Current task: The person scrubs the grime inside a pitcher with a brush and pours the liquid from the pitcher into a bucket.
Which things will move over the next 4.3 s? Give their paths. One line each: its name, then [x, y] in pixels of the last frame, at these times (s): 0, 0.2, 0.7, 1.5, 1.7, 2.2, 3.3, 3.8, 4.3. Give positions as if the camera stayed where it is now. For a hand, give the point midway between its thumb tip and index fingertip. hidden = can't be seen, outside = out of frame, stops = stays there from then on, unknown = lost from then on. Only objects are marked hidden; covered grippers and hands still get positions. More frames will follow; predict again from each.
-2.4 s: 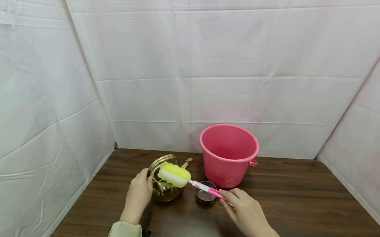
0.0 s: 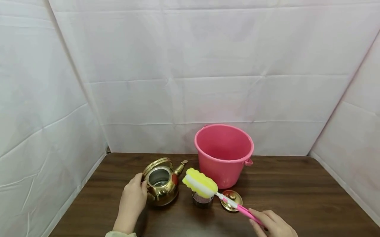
yellow sponge brush with pink and white handle: [221, 196] [223, 196] [228, 196] [239, 201] [241, 202] [247, 204] [269, 207] [276, 201] [278, 198]
right hand: [247, 211] [250, 211] [255, 212] [267, 219] [271, 220] [277, 224] [301, 232] [307, 225] [304, 223]

